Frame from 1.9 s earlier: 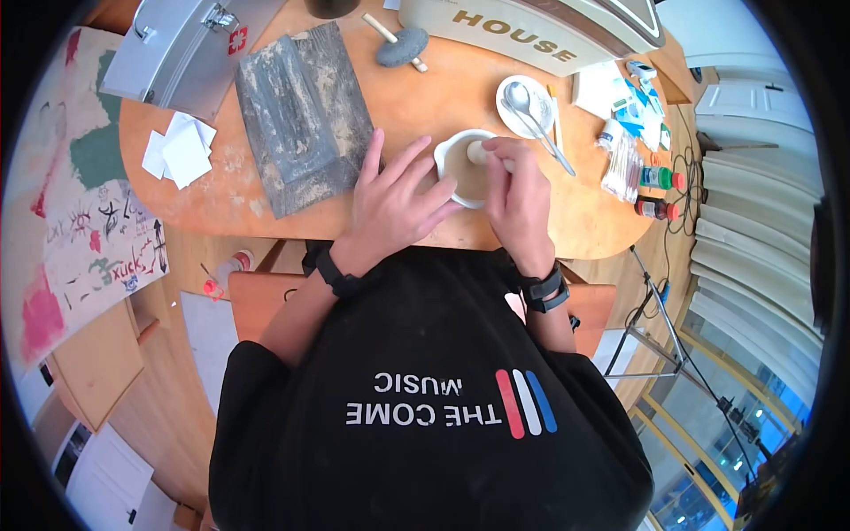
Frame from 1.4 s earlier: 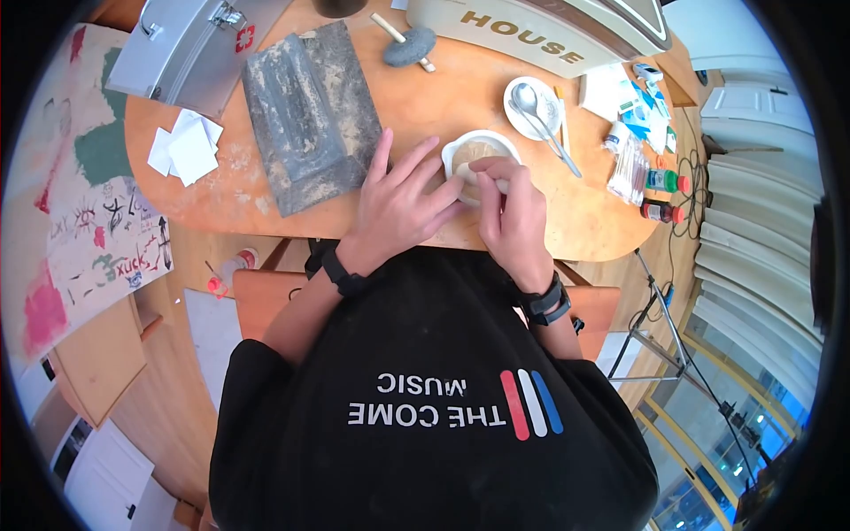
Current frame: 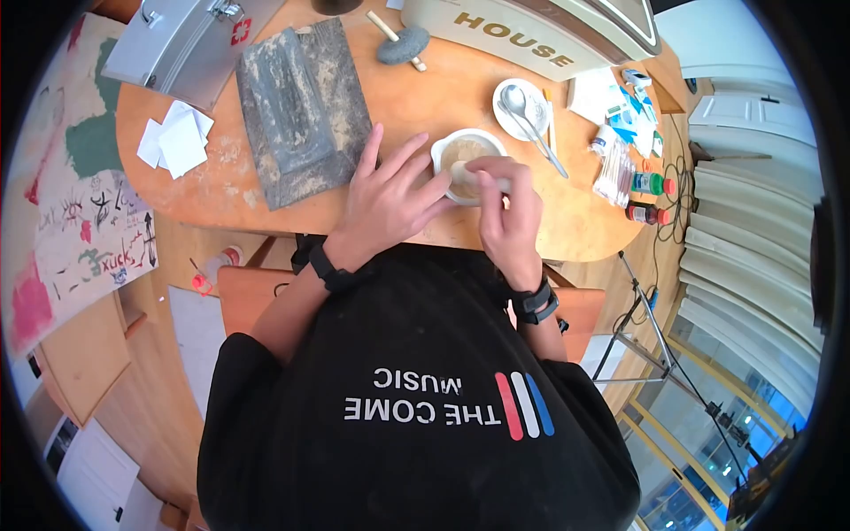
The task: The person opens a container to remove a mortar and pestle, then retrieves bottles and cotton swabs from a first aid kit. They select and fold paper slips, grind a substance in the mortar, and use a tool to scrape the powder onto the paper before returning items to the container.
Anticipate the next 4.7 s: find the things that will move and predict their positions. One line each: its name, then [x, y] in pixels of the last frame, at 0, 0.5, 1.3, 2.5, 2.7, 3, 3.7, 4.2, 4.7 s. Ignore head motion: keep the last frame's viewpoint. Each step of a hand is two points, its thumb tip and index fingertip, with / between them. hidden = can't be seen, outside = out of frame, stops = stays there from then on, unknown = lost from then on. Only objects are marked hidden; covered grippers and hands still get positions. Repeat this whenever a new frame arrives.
white ceramic pestle: [471, 175] [496, 162] [468, 180] [493, 163] [495, 182] [503, 164] [499, 168] [468, 175] [489, 191]
right hand: [478, 173]/[485, 170] [505, 161]/[508, 161] [466, 175]/[470, 168] [495, 165]/[507, 161] [493, 175]/[504, 173] [506, 161]/[517, 161] [501, 171]/[507, 166] [472, 175]/[483, 173] [491, 185]/[503, 183]

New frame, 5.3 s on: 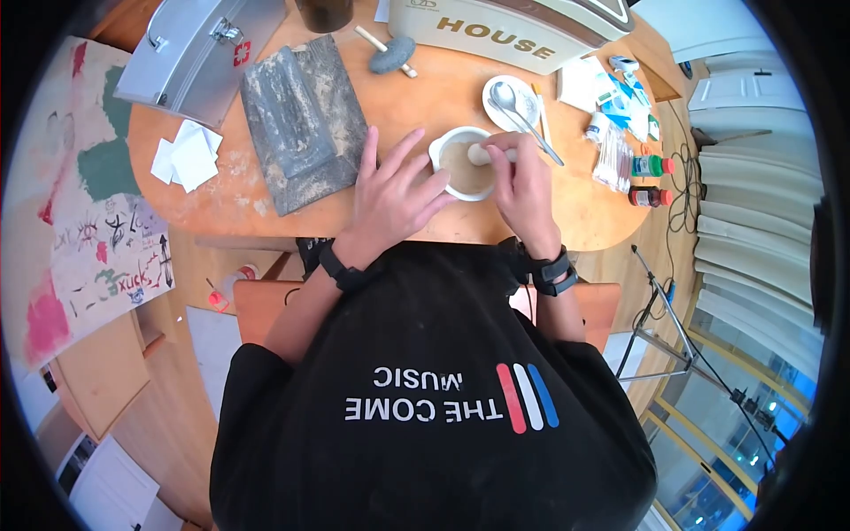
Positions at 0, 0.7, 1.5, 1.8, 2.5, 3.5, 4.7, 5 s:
white ceramic pestle: [485, 155] [463, 165] [463, 156] [465, 181] [476, 146] [480, 157] [486, 162] [470, 165]
right hand: [490, 149]/[496, 147] [472, 161]/[480, 157] [482, 160]/[485, 152] [474, 168]/[481, 164] [485, 147]/[489, 143] [488, 161]/[496, 158] [492, 167]/[496, 162] [486, 167]/[487, 159]

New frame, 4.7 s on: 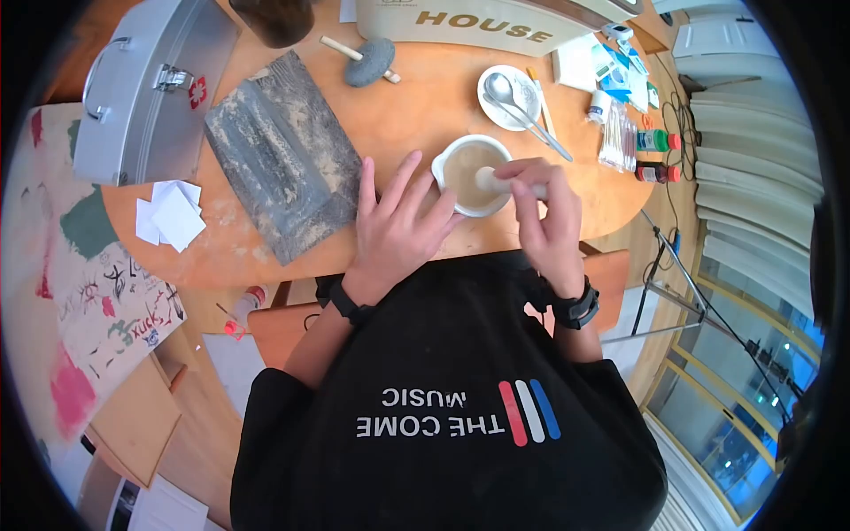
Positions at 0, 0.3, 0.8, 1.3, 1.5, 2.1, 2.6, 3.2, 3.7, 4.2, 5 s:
white ceramic pestle: [497, 182] [479, 186] [494, 184] [489, 171] [489, 179] [475, 197] [502, 184] [494, 176] [504, 178] [502, 205] [470, 192]
right hand: [504, 187]/[508, 181] [497, 187]/[497, 179] [503, 187]/[508, 182] [497, 173]/[503, 168] [496, 178]/[502, 172] [482, 190]/[486, 183] [511, 173]/[514, 167] [500, 179]/[509, 171] [511, 175]/[516, 170] [512, 201]/[512, 196] [481, 186]/[485, 180]

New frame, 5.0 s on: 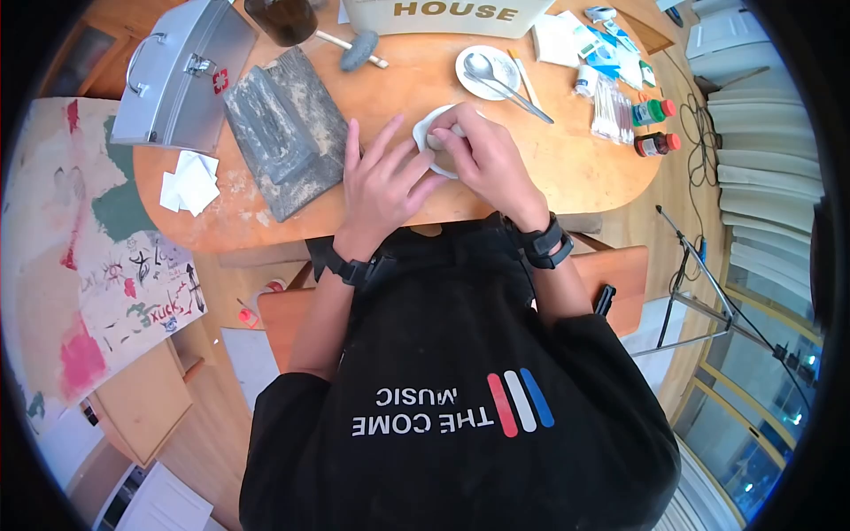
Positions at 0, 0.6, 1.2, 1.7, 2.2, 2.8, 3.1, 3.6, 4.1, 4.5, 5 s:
white ceramic pestle: [436, 139] [457, 156] [471, 129] [448, 159] [447, 135] [452, 132] [442, 138] [443, 137] [467, 149] [461, 130] [448, 153]
right hand: [444, 132]/[449, 128] [462, 145]/[469, 138] [472, 123]/[478, 118] [455, 152]/[460, 146] [455, 122]/[458, 114] [472, 76]/[463, 112] [432, 96]/[431, 116] [462, 77]/[439, 83] [485, 99]/[457, 124] [492, 70]/[461, 100] [443, 114]/[443, 147]

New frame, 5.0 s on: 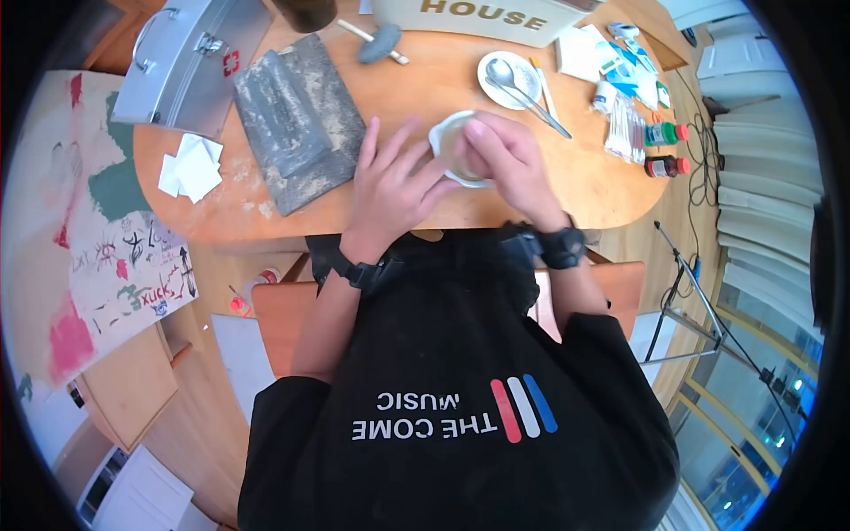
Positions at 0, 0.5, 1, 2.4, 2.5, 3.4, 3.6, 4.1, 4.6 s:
white ceramic pestle: [470, 162] [473, 132] hidden [477, 160] [486, 146] [457, 136] [447, 143] [484, 143] [458, 142]
right hand: [470, 122]/[465, 155] [482, 80]/[471, 112] [459, 115]/[456, 138] [494, 101]/[469, 132] [509, 91]/[479, 118] [497, 89]/[464, 105] [489, 102]/[457, 119] [533, 100]/[500, 111] [495, 90]/[467, 110]

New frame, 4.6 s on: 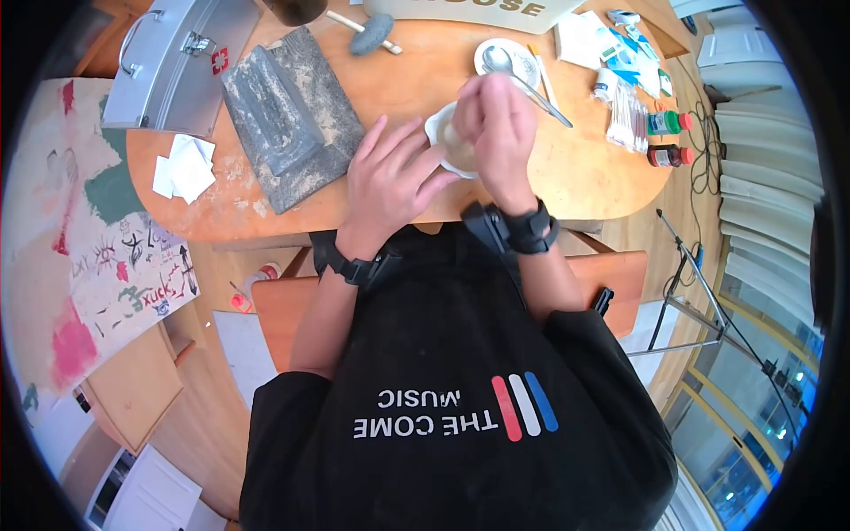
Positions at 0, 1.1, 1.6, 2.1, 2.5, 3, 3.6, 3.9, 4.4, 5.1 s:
white ceramic pestle: [454, 134] [472, 149] [469, 124] [458, 151] [469, 153] [490, 127] [475, 152] [479, 144] [487, 130] [470, 123]
right hand: [492, 79]/[463, 100] [505, 95]/[479, 117] [516, 69]/[489, 80] [467, 113]/[452, 134] [474, 117]/[462, 138] [526, 73]/[499, 87] [489, 101]/[467, 124] [467, 101]/[450, 126] [495, 71]/[475, 93] [490, 80]/[463, 109]

